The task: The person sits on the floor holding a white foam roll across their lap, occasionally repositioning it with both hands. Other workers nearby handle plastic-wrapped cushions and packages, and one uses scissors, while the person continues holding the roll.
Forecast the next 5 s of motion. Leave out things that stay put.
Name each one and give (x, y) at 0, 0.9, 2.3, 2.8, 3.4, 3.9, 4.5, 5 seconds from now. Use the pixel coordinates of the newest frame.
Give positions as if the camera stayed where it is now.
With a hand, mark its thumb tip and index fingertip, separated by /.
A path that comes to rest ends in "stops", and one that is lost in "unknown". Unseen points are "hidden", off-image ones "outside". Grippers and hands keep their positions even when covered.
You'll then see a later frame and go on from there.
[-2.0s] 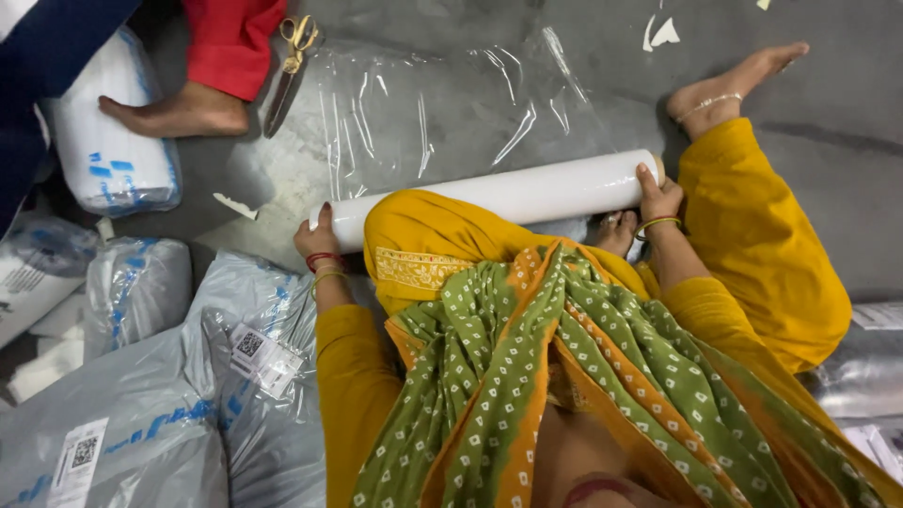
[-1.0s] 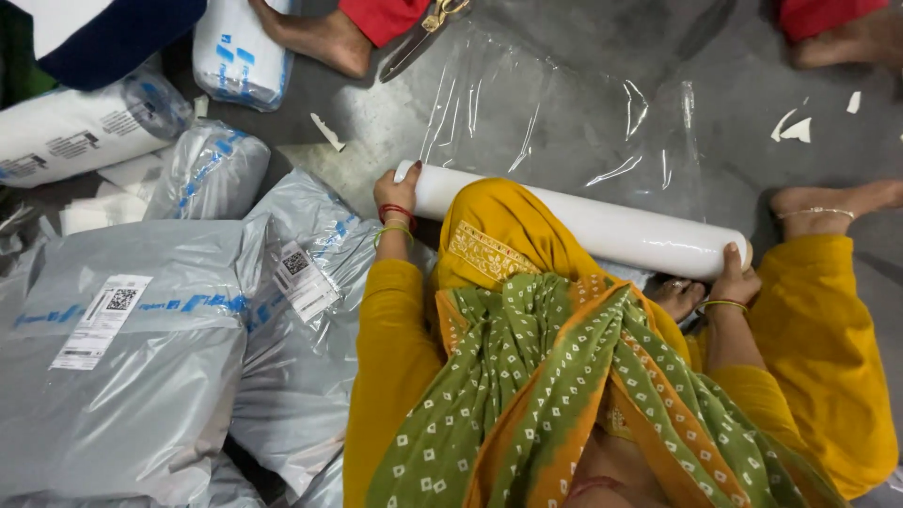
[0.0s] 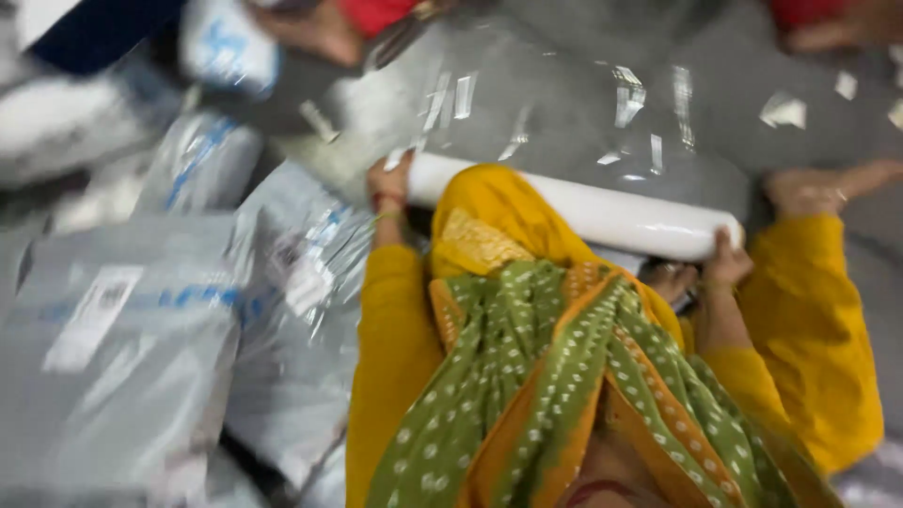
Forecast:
white roll of plastic stretch film: (567, 207) (553, 200) (590, 118) (589, 127) (554, 155) (537, 203) (550, 210) (550, 210)
left hand: (410, 152)/(399, 157) (384, 140)/(387, 158) (378, 78)/(390, 80) (367, 110)/(383, 106) (349, 138)/(364, 154) (365, 158)/(364, 187) (392, 167)/(386, 186) (389, 168)/(383, 186)
right hand: (721, 228)/(718, 238) (712, 222)/(705, 226) (771, 152)/(753, 166) (776, 157)/(788, 149) (719, 172)/(713, 200) (691, 205)/(690, 233) (700, 213)/(703, 229) (708, 217)/(707, 227)

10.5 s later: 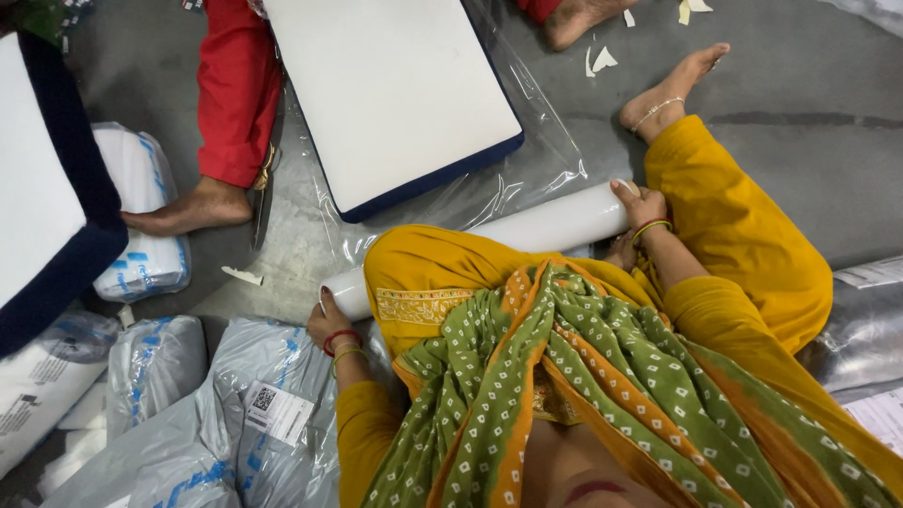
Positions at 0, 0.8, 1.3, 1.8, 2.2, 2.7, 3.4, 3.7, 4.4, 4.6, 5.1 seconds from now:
left hand: (325, 287)/(331, 303) (324, 285)/(331, 302) (325, 283)/(332, 301) (327, 282)/(333, 298) (329, 282)/(334, 298) (327, 285)/(335, 290) (329, 285)/(335, 286) (326, 282)/(338, 290) (325, 283)/(330, 282) stops

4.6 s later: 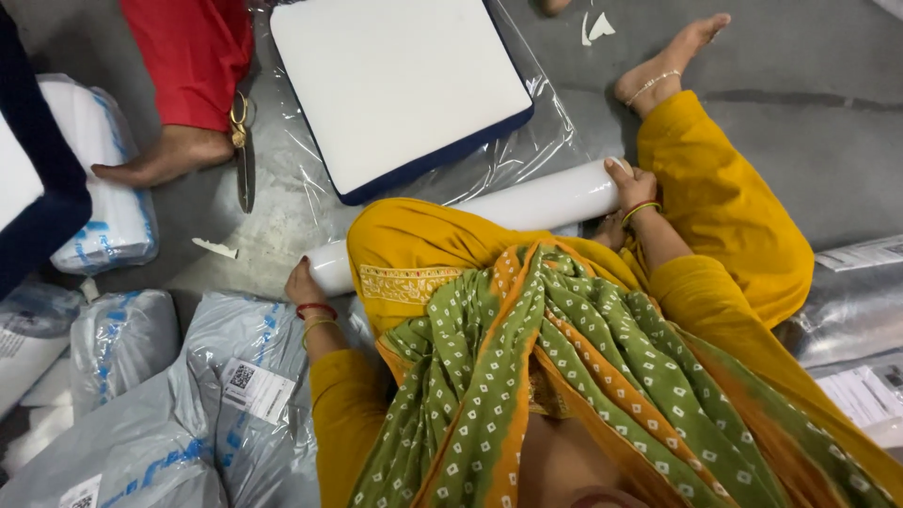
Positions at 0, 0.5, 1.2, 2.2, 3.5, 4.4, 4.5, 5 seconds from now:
white roll of plastic stretch film: (464, 227) (465, 226) (462, 227) (452, 221) (474, 194) (460, 220) stops
left hand: (302, 257)/(308, 255) (304, 258)/(307, 255) (297, 255)/(308, 261) (273, 282)/(300, 267) (337, 297)/(299, 296) (298, 247)/(303, 268) stops
right hand: (608, 161)/(613, 170) (609, 157)/(613, 168) (607, 159)/(611, 166) (605, 159)/(606, 172) (616, 131)/(617, 137) (604, 157)/(608, 162) (604, 162)/(606, 167) (599, 166)/(601, 171)

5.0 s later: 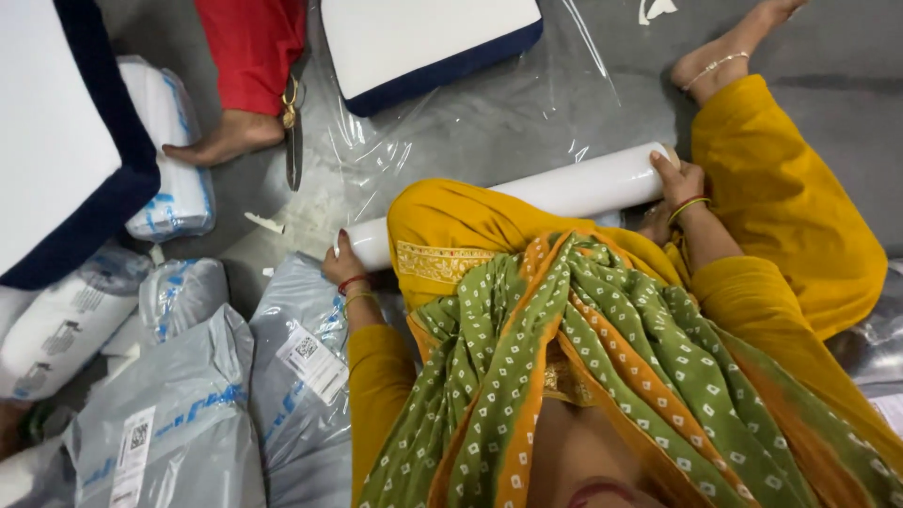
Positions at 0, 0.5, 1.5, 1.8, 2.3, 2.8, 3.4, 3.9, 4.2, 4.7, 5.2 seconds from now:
left hand: (343, 229)/(345, 245) (345, 231)/(351, 240) (351, 235)/(352, 254) (349, 237)/(352, 252) (348, 238)/(350, 253) (339, 236)/(355, 245) stops

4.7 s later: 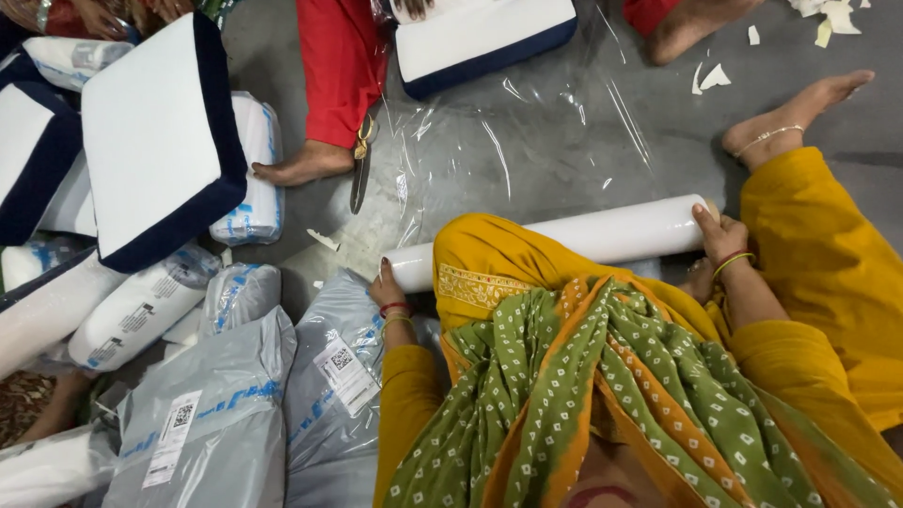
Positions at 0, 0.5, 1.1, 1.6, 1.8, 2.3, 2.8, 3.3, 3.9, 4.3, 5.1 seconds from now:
white roll of plastic stretch film: (546, 243) (543, 245) (536, 246) (533, 245) (534, 244) (544, 249) (541, 245) (543, 230) (544, 231) (545, 235) (527, 237)
right hand: (697, 206)/(700, 220) (698, 207)/(698, 219) (693, 208)/(692, 222) (692, 207)/(690, 220) (693, 206)/(689, 219) (697, 210)/(698, 219) (698, 203)/(700, 211) (705, 189)/(703, 200) (708, 186)/(710, 202) (710, 192)/(712, 203) (693, 199)/(687, 207)

